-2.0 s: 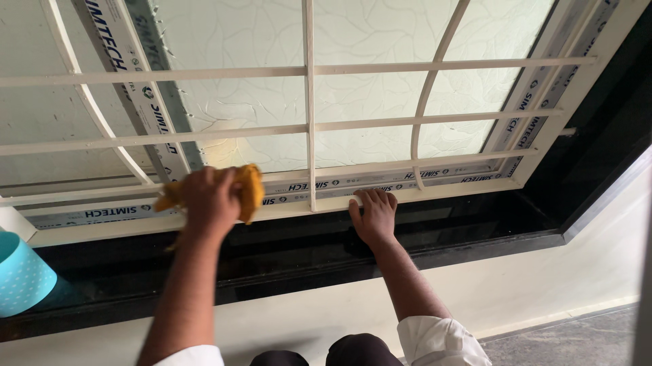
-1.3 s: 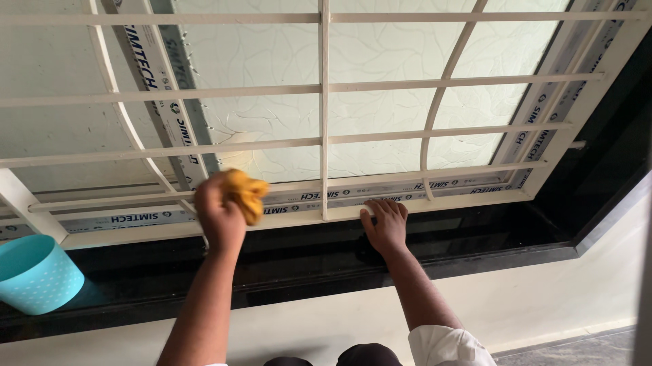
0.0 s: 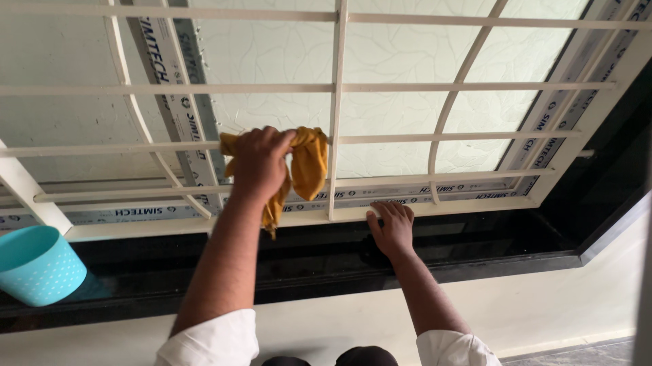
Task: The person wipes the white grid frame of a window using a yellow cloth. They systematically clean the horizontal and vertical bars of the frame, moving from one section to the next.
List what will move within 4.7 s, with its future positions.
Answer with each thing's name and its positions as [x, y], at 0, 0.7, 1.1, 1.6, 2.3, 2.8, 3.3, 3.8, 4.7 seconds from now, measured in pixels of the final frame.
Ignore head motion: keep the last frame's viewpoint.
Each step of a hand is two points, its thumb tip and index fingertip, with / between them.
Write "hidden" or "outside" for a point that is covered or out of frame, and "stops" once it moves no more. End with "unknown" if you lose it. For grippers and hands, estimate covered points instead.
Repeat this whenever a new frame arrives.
yellow cloth: [285, 166] [198, 168] [210, 168] [298, 166] [178, 171] [182, 182] [178, 184] [181, 190] [198, 215]
left hand: [283, 147]/[292, 134] [193, 147]/[191, 137] [212, 137]/[207, 134] [307, 148]/[304, 134] [168, 151]/[165, 145] [169, 172]/[156, 176] [167, 164]/[157, 166] [186, 187]/[168, 189] [205, 220]/[197, 218]

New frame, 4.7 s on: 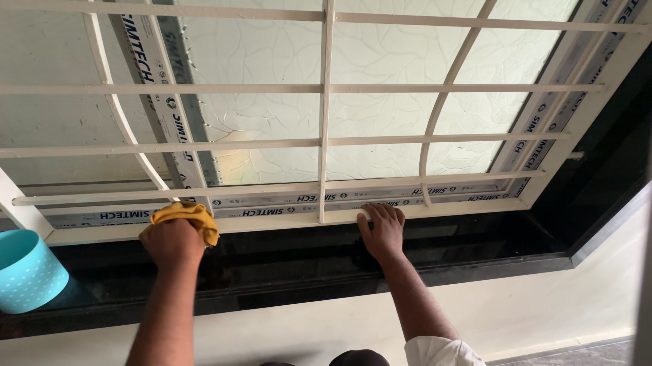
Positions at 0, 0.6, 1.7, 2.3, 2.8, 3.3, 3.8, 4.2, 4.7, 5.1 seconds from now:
yellow cloth: [185, 220] [182, 216] [268, 228] [241, 231] [272, 231] [288, 231] [299, 245] [301, 244] [354, 230] [252, 238]
left hand: [193, 224]/[184, 222] [198, 215]/[181, 211] [306, 234]/[300, 226] [227, 224]/[222, 224] [302, 228]/[304, 225] [306, 243]/[314, 234] [324, 258]/[315, 241] [304, 260]/[300, 247] [230, 242]/[224, 242] [225, 242]/[213, 238]
right hand: [361, 215]/[365, 207] [361, 215]/[364, 206] [363, 215]/[366, 206] [363, 216]/[366, 207] [362, 215]/[366, 207] [363, 215]/[367, 206] [366, 212]/[368, 203] [306, 261]/[303, 242] [342, 238]/[343, 224] [240, 262]/[233, 251]

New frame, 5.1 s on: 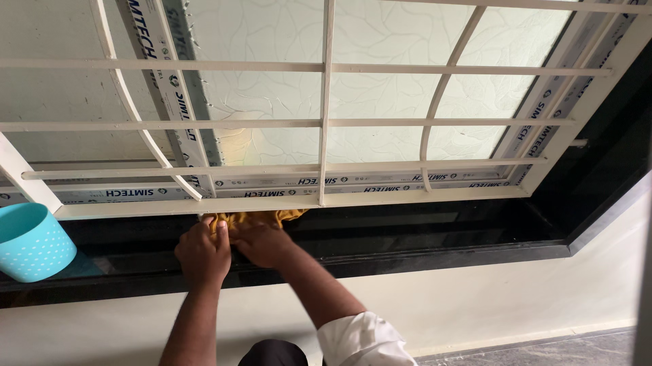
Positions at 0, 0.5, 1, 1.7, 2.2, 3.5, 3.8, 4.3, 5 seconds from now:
yellow cloth: [251, 221] [376, 215] [339, 232] [324, 231] [398, 220] [301, 233] [461, 227] [302, 224] [391, 217]
left hand: [223, 224]/[212, 219] [232, 223]/[219, 222] [231, 223]/[219, 222] [237, 223]/[225, 222] [232, 223]/[222, 224] [228, 226]/[224, 232] stops
right hand: [238, 244]/[232, 232] [362, 217]/[370, 200] [359, 241]/[365, 232] [335, 253]/[338, 244] [379, 224]/[382, 226] [303, 254]/[308, 243] [413, 210]/[428, 218] [286, 261]/[285, 246] [374, 217]/[399, 207]

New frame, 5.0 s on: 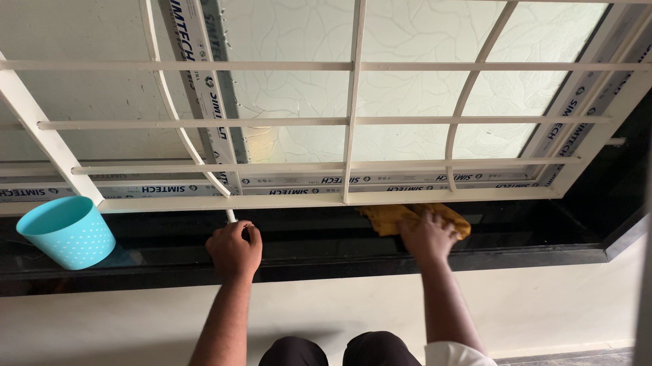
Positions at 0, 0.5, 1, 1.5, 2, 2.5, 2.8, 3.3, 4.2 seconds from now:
yellow cloth: [416, 220] [342, 230] [453, 219] [374, 224] [409, 223] [302, 228] [440, 217] [283, 237] [292, 244]
right hand: [398, 219]/[425, 209] [357, 237]/[354, 225] [444, 214]/[463, 204] [368, 234]/[369, 214] [423, 219]/[425, 214] [328, 246]/[315, 236] [440, 228]/[447, 234] [305, 258]/[297, 248] [319, 265]/[308, 251]

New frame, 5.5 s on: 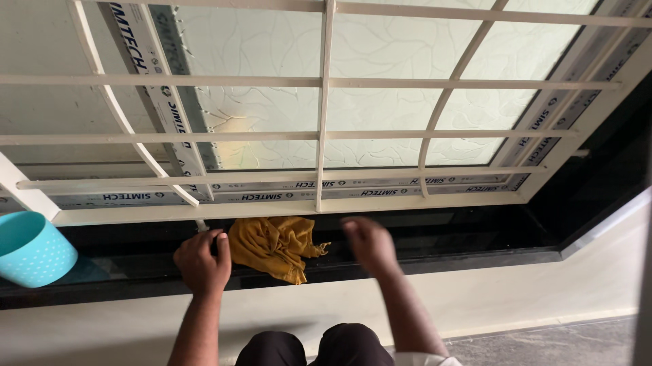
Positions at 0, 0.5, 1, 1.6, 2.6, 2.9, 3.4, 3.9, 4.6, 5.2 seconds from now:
yellow cloth: [273, 245] [277, 234] [225, 240] [245, 225] [141, 252] [148, 249] [151, 248] [142, 244] [153, 251] [133, 247]
left hand: [222, 234]/[219, 232] [322, 243]/[306, 229] [243, 241]/[238, 230] [262, 238]/[265, 226] [157, 262]/[152, 255] [180, 247]/[188, 235] [181, 241]/[189, 238] [175, 235]/[167, 217] [177, 242]/[193, 235] [164, 241]/[145, 218]
right hand: [348, 226]/[347, 222] [367, 222]/[370, 230] [370, 221]/[373, 233] stops

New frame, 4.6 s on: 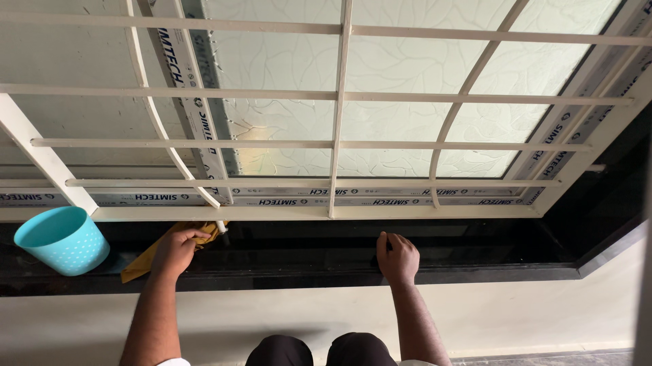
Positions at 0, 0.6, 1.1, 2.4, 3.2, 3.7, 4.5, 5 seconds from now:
yellow cloth: [170, 248] [152, 244] [160, 249] [186, 250] [233, 232] stops
left hand: [193, 241]/[208, 236] [181, 239]/[165, 217] [192, 241]/[193, 225] [210, 251]/[212, 238] [266, 232]/[263, 211] stops
right hand: [384, 233]/[385, 246] [384, 233]/[384, 243] [384, 233]/[385, 246] [383, 232]/[384, 245] [382, 234]/[384, 244] [354, 245]/[354, 226] [360, 240]/[354, 224] [360, 237]/[358, 222]

